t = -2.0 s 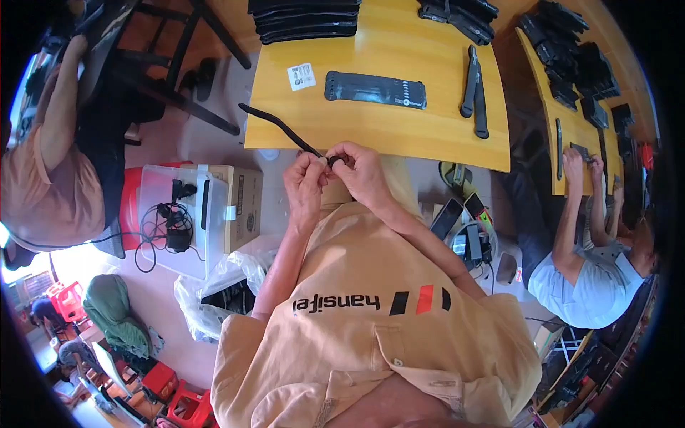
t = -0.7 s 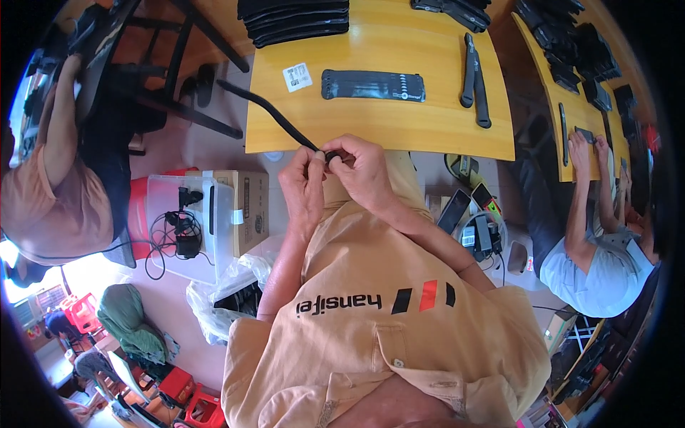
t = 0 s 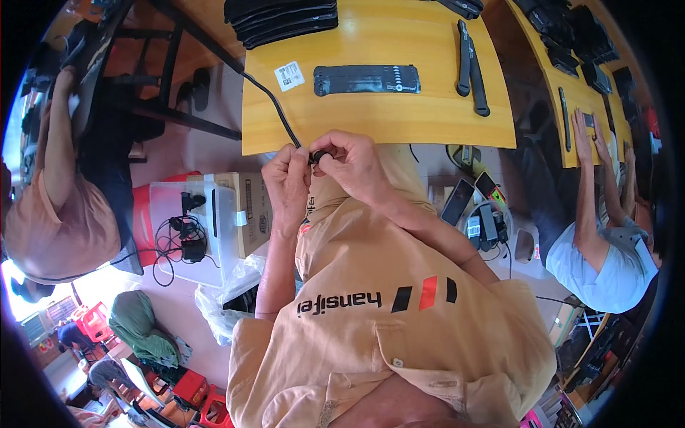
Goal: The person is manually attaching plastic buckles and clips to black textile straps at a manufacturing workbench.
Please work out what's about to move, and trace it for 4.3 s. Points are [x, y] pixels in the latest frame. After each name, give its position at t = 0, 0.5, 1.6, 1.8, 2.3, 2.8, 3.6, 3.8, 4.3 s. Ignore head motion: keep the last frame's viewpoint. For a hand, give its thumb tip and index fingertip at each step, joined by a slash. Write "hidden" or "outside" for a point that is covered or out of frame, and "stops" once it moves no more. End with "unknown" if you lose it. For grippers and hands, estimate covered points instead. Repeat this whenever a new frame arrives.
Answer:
thin bundle of black hook-and-loop straps: [279, 109] [298, 123] [324, 173] [308, 168] [318, 157] [263, 183] [267, 108] stops
black strap with white logo: hidden hidden hidden hidden hidden [421, 121] [470, 93] [465, 81] [462, 127]
left hand: [302, 148]/[303, 173] [299, 167]/[296, 193] [295, 189]/[297, 219] [318, 192]/[314, 214] [309, 178]/[319, 205] [180, 210]/[183, 238] [270, 148]/[295, 157] [271, 152]/[302, 163] [220, 425]/outside
right hand: [322, 157]/[314, 147] [323, 181]/[320, 187] [337, 188]/[346, 212] [323, 186]/[328, 205] [318, 187]/[326, 201] [505, 98]/[495, 100] [522, 127]/[513, 107] [533, 122]/[524, 106] [522, 128]/[501, 119]

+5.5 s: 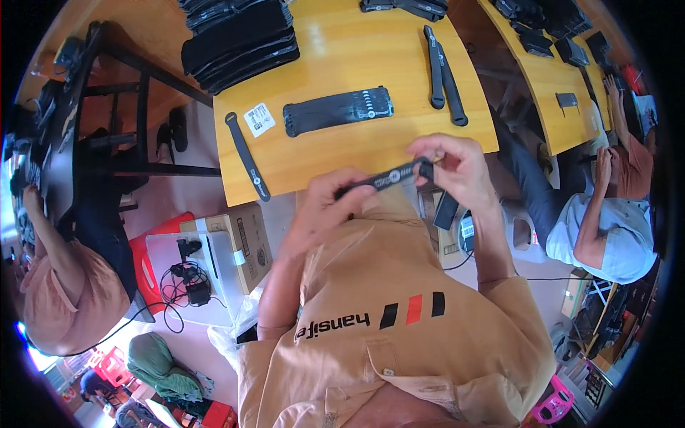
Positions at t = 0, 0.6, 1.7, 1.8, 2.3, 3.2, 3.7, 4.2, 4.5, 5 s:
black strap with white logo: [375, 182] [347, 135] [344, 128] [344, 128] [343, 128] [343, 129] [341, 130] [342, 127] stops
left hand: [369, 196]/[367, 191] [296, 142]/[295, 143] [294, 138]/[288, 140] stops
right hand: [423, 168]/[409, 154] [399, 126]/[399, 123] [399, 121]/[398, 113] [399, 121]/[398, 113] [398, 121]/[398, 113] [398, 122]/[397, 116] [397, 121]/[396, 116] [397, 119]/[396, 114] [396, 116]/[396, 113] [392, 112]/[394, 109]

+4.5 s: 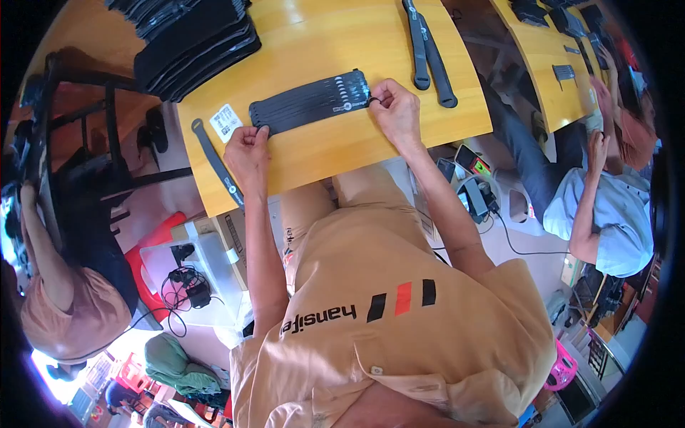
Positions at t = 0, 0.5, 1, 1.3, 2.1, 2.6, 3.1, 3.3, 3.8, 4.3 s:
thin bundle of black hook-and-loop straps: [216, 163] [216, 163] [216, 163] [216, 163] [209, 168] [207, 196] [241, 197] [247, 192] [241, 180] [240, 177]
left hand: [264, 127]/[260, 133] [260, 122]/[253, 128] [283, 130]/[259, 113] [323, 136]/[290, 104] [231, 194]/[216, 193] [227, 198]/[217, 202] [255, 199]/[253, 195] [256, 210]/[259, 205] [266, 213]/[266, 205] [265, 210]/[266, 204]
right hand: [376, 100]/[376, 96] [371, 96]/[373, 92] [380, 105]/[378, 79] [350, 121]/[353, 82] [388, 114]/[381, 100] [379, 147]/[365, 134] [293, 226]/[274, 225] [294, 212]/[277, 211] [288, 207]/[273, 204] [287, 205]/[273, 202]

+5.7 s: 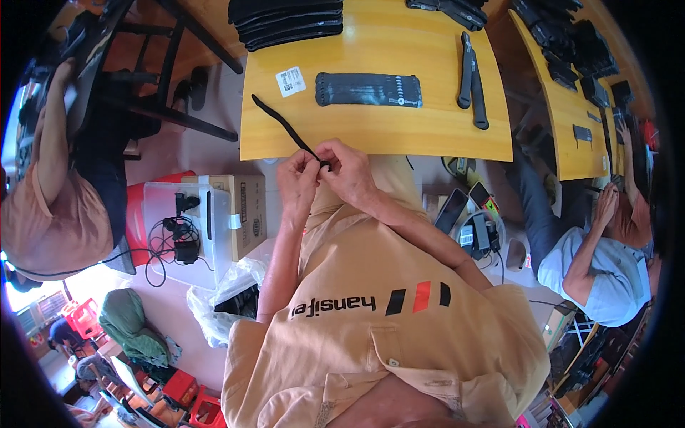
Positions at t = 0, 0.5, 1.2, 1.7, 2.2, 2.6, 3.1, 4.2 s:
thin bundle of black hook-and-loop straps: [289, 128] [284, 129] [292, 117] [296, 112] [281, 117] [301, 108] [299, 116] [288, 123]
left hand: [314, 161]/[318, 167] [312, 162]/[313, 170] [318, 151]/[318, 162] [317, 151]/[318, 160] [313, 148]/[311, 157] [314, 154]/[311, 150] [311, 154]/[313, 153] [312, 153]/[316, 162]

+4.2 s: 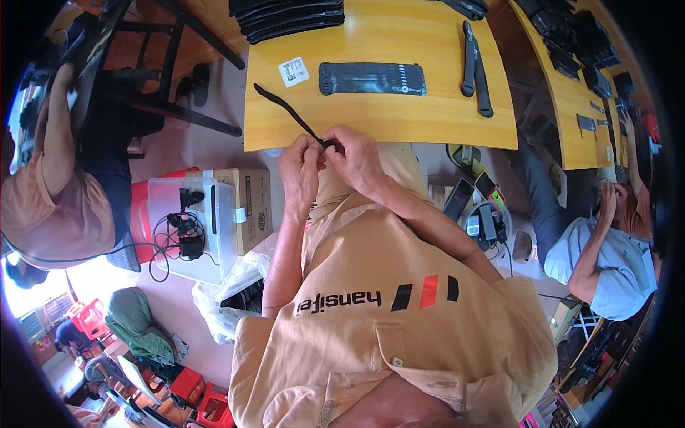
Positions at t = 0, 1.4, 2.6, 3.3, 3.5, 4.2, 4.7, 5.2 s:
thin bundle of black hook-and-loop straps: [292, 112] [292, 99] [290, 109] [289, 126] [286, 123] [291, 127] [285, 148] hidden
left hand: [317, 142]/[320, 151] [310, 141]/[316, 145] [303, 151]/[304, 160] [307, 158]/[313, 170] [308, 156]/[308, 168] [307, 142]/[309, 163] [299, 156]/[298, 178] [316, 187]/[308, 214]
right hand: [331, 146]/[328, 137] [323, 149]/[322, 140] [316, 159]/[320, 150] [331, 157]/[318, 148] [327, 161]/[319, 150] [319, 148]/[315, 146] [322, 163]/[316, 160] [333, 204]/[333, 212]

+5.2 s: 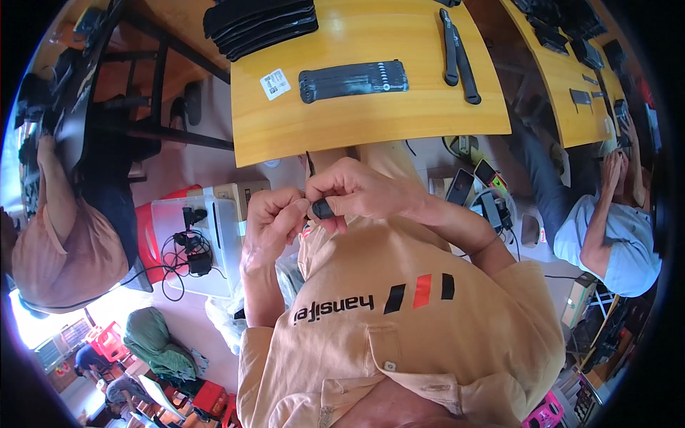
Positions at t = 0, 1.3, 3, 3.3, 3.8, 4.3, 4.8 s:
thin bundle of black hook-and-loop straps: hidden [236, 192] [265, 126] stops
black strap with white logo: hidden [343, 162] [415, 150] [388, 158] [398, 186] [380, 172] [360, 145]
left hand: [301, 198]/[297, 224] [185, 209]/[187, 228] [283, 152]/[298, 179] [342, 155]/[368, 170] [332, 161]/[347, 188] [322, 148]/[350, 152] [313, 132]/[327, 132]
right hand: [319, 212]/[321, 219] [411, 134]/[409, 150] [454, 164]/[450, 157] [456, 178]/[443, 166] [459, 175]/[448, 162] [459, 173]/[447, 160] [443, 140]/[426, 129]

